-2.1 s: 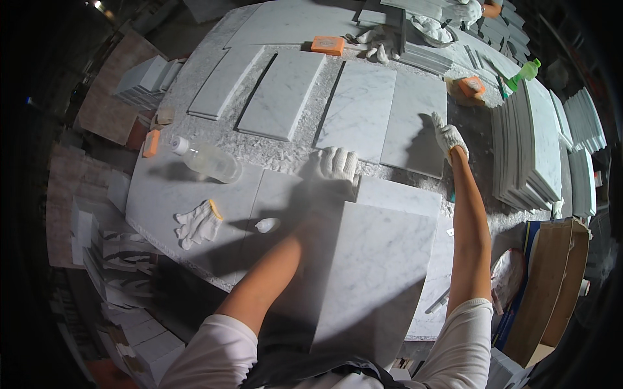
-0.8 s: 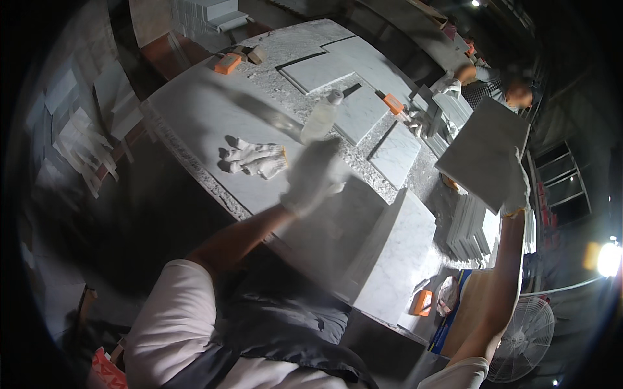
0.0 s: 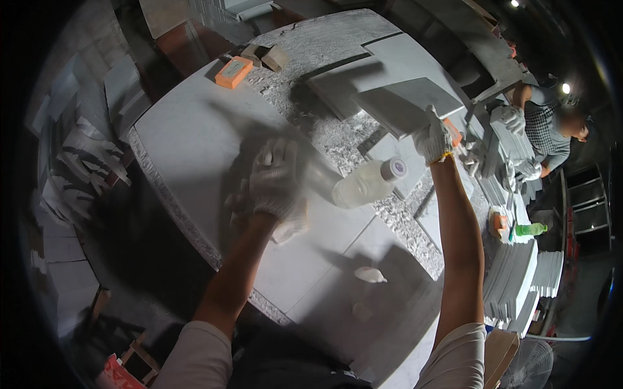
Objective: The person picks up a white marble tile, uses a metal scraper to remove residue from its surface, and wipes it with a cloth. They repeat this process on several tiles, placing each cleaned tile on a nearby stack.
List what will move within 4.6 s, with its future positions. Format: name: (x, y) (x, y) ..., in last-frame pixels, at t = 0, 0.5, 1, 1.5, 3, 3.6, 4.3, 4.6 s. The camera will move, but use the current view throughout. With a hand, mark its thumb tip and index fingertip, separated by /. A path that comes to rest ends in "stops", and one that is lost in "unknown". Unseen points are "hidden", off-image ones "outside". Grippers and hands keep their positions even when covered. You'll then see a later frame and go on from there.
white marble tile: (407, 105) (362, 84) stops
left hand: (301, 164)/(292, 145) (304, 168)/(294, 147) (303, 167)/(296, 151) stops
right hand: (430, 104)/(422, 102) (381, 85)/(369, 84) (375, 88)/(383, 105) (403, 207)/(412, 167) (246, 146)/(276, 106) (456, 285)/(478, 269) (448, 312)/(463, 299) (448, 286)/(464, 269)

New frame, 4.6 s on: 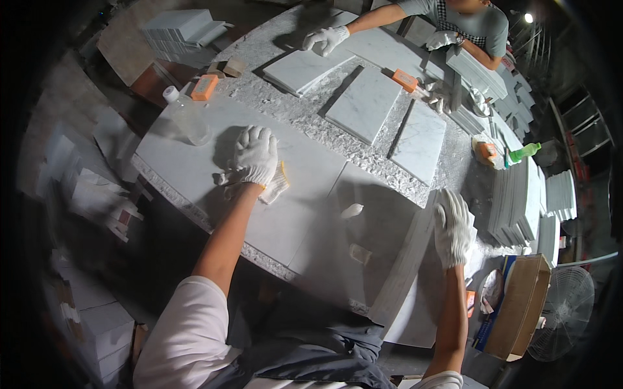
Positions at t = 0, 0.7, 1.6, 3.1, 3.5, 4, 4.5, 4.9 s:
left hand: (274, 137)/(268, 133) (269, 139)/(265, 135) (325, 80)/(324, 67) (287, 58)/(276, 61) (329, 72)/(328, 60) (331, 72)/(327, 65) (406, 236)/(423, 220) (380, 328)/(388, 313)
right hand: (436, 208)/(449, 190) (417, 183)/(427, 169) (419, 195)/(430, 182) (416, 196)/(428, 181) (417, 197)/(427, 184) (417, 193)/(427, 180) (419, 181)/(423, 171) (425, 195)/(439, 174)

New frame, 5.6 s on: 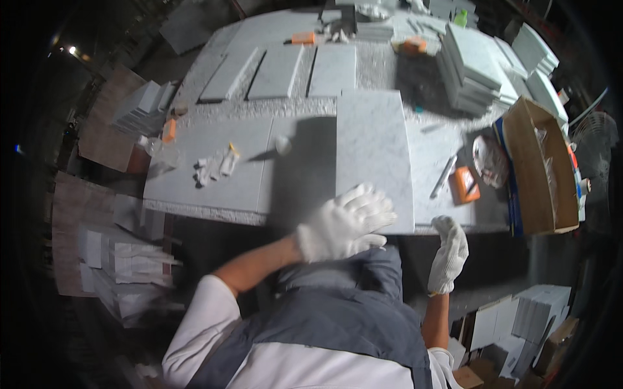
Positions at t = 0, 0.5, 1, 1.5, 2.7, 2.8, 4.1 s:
left hand: (384, 243)/(389, 215) (402, 134)/(394, 100) (346, 237)/(355, 223) (353, 216)/(352, 191) (288, 178)/(274, 163) (285, 175)/(270, 160) (281, 152)/(268, 140)
right hand: (454, 227)/(446, 216) (442, 232)/(435, 222) (430, 221)/(443, 202) (370, 179)/(383, 145) (378, 244)/(392, 218) (382, 250)/(392, 230) (493, 186)/(507, 182)

